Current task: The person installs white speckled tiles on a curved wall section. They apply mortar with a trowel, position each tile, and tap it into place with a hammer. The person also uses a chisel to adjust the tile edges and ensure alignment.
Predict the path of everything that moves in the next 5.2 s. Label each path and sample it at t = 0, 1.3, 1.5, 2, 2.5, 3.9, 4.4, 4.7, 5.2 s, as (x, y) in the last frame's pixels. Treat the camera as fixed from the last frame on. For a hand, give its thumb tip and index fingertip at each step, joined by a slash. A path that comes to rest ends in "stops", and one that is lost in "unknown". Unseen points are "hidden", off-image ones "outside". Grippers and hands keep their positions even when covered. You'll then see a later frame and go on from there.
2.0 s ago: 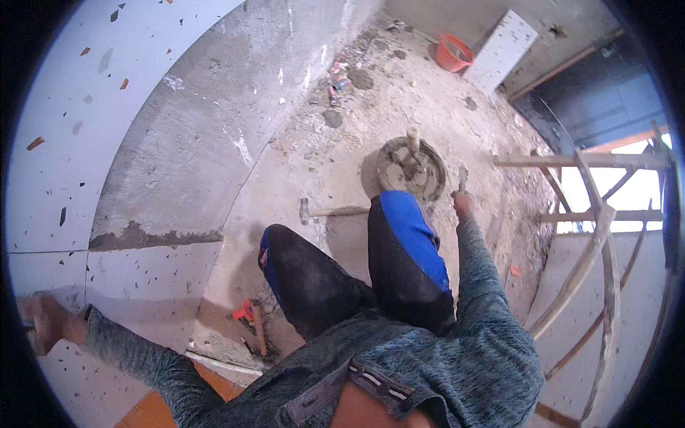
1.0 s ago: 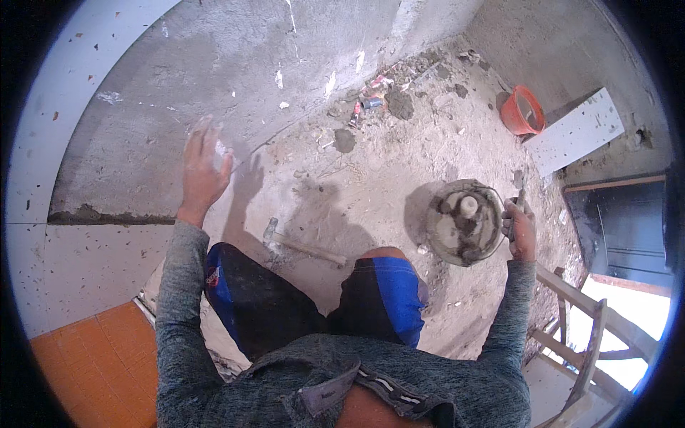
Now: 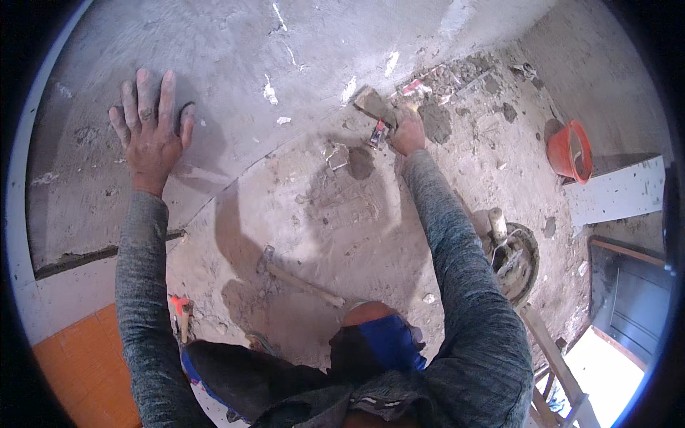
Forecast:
mortar-covered trowel: (378, 109) (491, 143) (487, 139) (468, 120) (376, 123) (272, 187) (235, 261) (228, 291) (248, 291)
left hand: (189, 110)/(172, 77) (184, 113)/(157, 81) (183, 114)/(156, 83) (183, 117)/(156, 84) (183, 110)/(166, 76) (258, 356)/(248, 347) (249, 356)/(238, 353) (239, 362)/(229, 360) (210, 367)/(200, 368)
right hand: (392, 126)/(393, 107) (492, 157)/(496, 158) (488, 152)/(492, 154) (459, 130)/(468, 130) (391, 116)/(392, 114) (296, 177)/(297, 167) (257, 245)/(254, 234) (246, 274)/(242, 262) (273, 278)/(261, 268)

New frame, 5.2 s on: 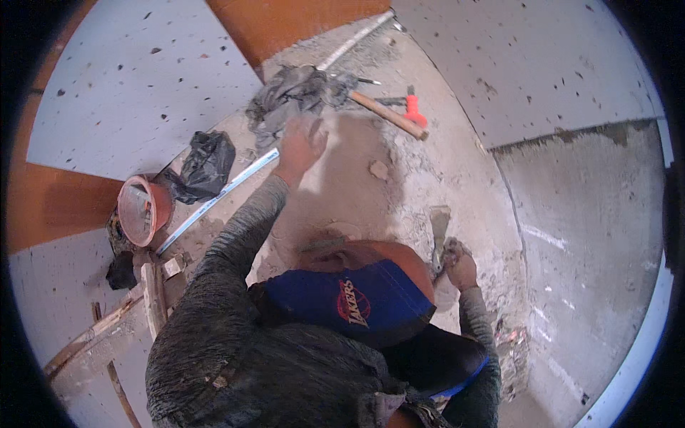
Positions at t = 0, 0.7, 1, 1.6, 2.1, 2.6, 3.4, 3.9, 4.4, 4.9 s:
mortar-covered trowel: (441, 230) (458, 258) stops
large white speckled tile: (141, 91) (123, 70) (116, 65) (119, 76) (130, 82) outside hidden (621, 301) (626, 286) (626, 284)
right hand: (447, 256)/(452, 240) (455, 160)/(466, 166) (397, 71)/(409, 75) (191, 16)/outside (171, 30)/(215, 9) unknown

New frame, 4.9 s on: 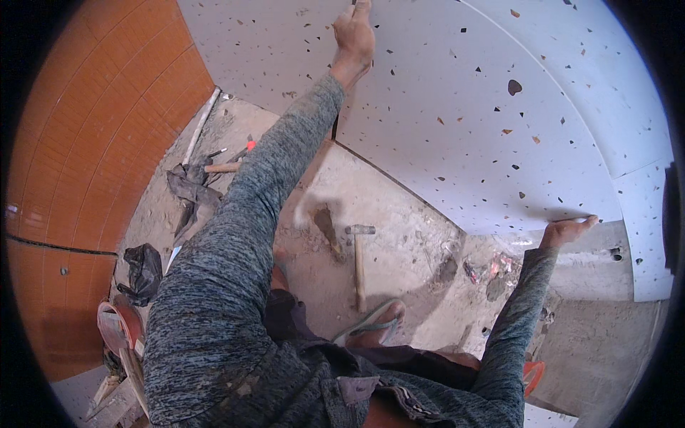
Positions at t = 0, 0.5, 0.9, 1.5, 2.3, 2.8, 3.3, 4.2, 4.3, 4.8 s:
large white speckled tile: (468, 126) (467, 122) (465, 119) (470, 125) (467, 125) (467, 126) (468, 118) (468, 112) stops
left hand: (359, 0)/(368, 20) (358, 2)/(361, 8) (351, 2)/(353, 6) (361, 8)/(353, 9) outside/(365, 5) (364, 1)/(369, 5) (377, 9)/(363, 19) (383, 21)/(355, 24) stops
right hand: (596, 217)/(592, 204) (593, 217)/(587, 201) (592, 214)/(587, 199) (588, 215)/(589, 199) (578, 209)/(583, 204) (588, 213)/(584, 199) (589, 215)/(584, 201) (588, 212)/(580, 203) stops

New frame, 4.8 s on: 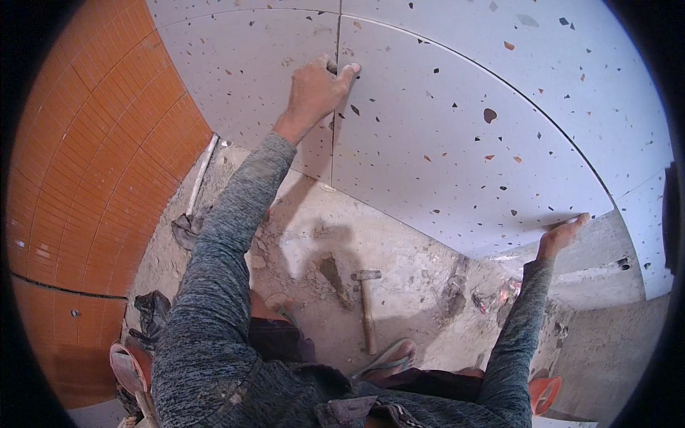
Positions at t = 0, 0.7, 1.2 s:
large white speckled tile: (453, 144) (449, 148) (465, 157)
left hand: (359, 69)/(334, 77) (350, 68)/(326, 69) (345, 67)/(325, 71)
right hand: (587, 215)/(579, 210) (574, 212)/(572, 208) (586, 213)/(577, 211)

